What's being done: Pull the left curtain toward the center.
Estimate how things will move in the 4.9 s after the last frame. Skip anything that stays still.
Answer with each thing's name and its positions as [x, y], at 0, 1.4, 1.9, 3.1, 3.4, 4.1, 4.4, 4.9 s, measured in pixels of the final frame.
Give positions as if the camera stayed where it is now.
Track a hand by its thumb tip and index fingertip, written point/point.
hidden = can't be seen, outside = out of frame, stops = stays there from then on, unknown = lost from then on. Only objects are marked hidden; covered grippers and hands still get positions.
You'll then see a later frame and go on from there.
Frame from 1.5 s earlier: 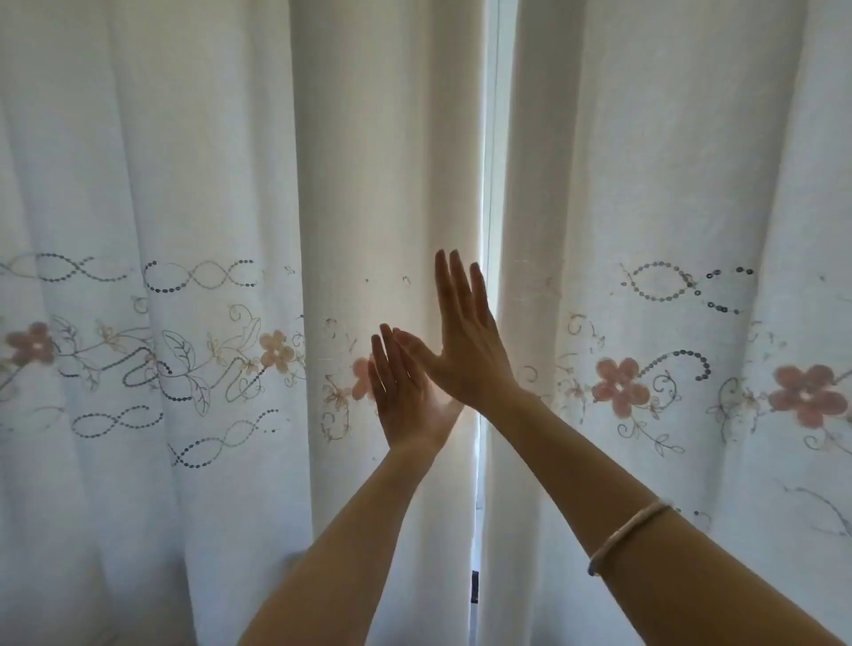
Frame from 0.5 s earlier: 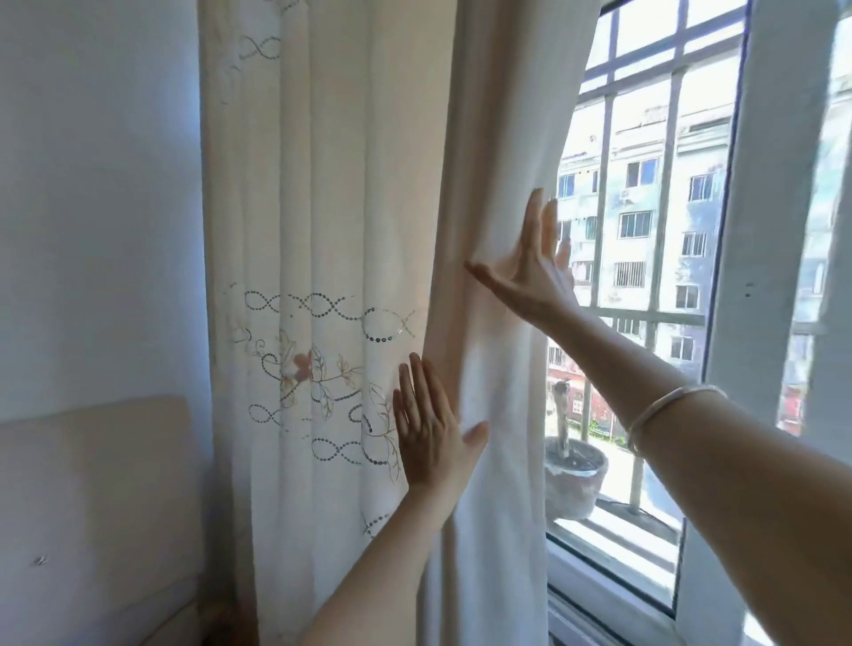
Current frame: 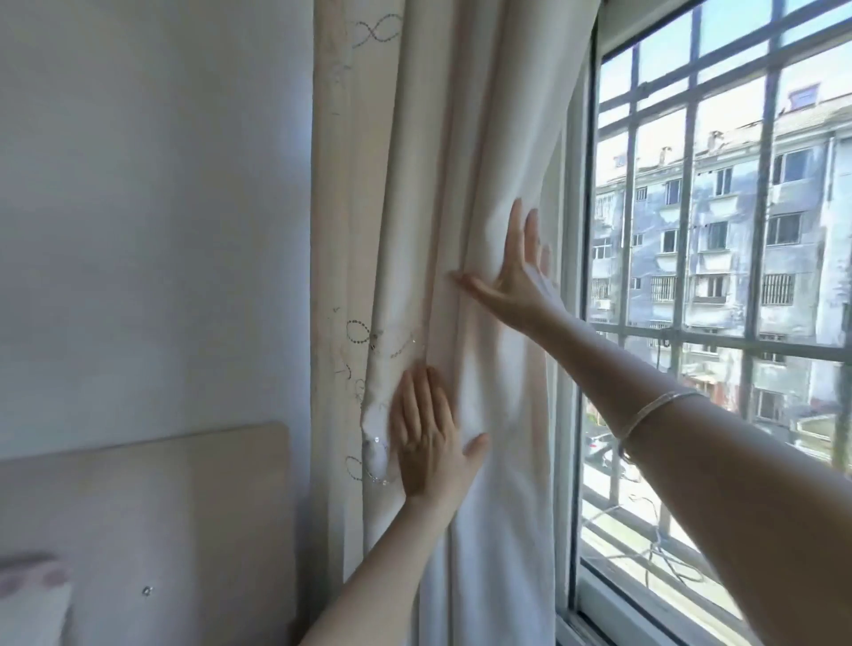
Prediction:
cream embroidered curtain: [439, 320] [342, 292] [347, 289] [347, 287] [341, 291] [329, 310] [349, 315] [349, 315]
left hand: [486, 455]/[427, 389] [318, 366]/[302, 340] [341, 359]/[315, 341] [339, 368]/[318, 345] [333, 347]/[310, 321] [331, 359]/[304, 328] [353, 365]/[325, 329] [458, 409]/[419, 354]
right hand: [448, 270]/[518, 195] [313, 276]/[332, 253] [329, 291]/[341, 270] [329, 293]/[337, 273] [322, 293]/[330, 274] [317, 316]/[337, 290] [346, 329]/[367, 295] [452, 354]/[477, 308]

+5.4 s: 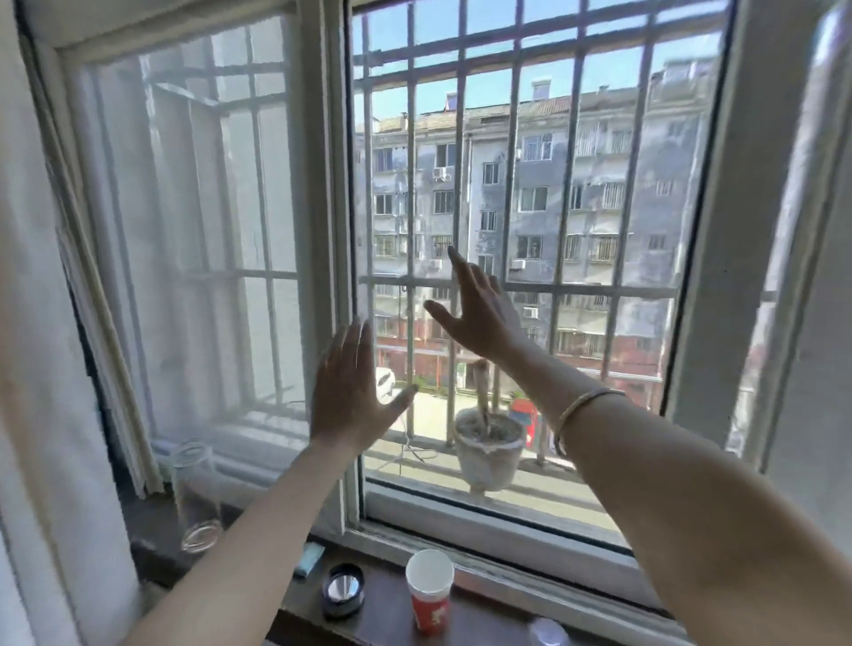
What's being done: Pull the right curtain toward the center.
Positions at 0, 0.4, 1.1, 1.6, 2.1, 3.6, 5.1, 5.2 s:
left hand: [416, 380]/[366, 313] [573, 433]/[514, 348] outside/[763, 361] outside outside unknown
right hand: [423, 301]/[452, 240] [583, 322]/[621, 250] outside outside unknown

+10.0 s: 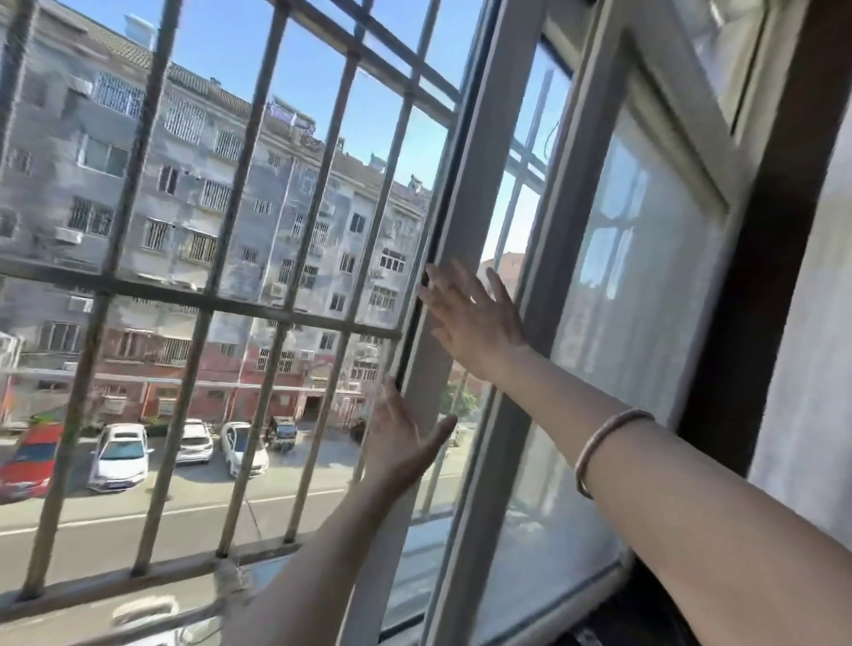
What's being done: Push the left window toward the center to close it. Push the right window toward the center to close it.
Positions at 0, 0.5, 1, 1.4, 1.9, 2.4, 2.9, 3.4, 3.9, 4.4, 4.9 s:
sliding glass window sash: [459, 320] [502, 314] [500, 316] [501, 325] hidden hidden hidden hidden hidden hidden hidden
left hand: [463, 409]/[387, 369] [492, 411]/[431, 371] [465, 411]/[415, 374] [350, 393]/[287, 335] outside unknown
right hand: [432, 320]/[416, 271] [464, 329]/[459, 285] [449, 331]/[454, 285] [357, 301]/[388, 256] outside/[4, 138] unknown

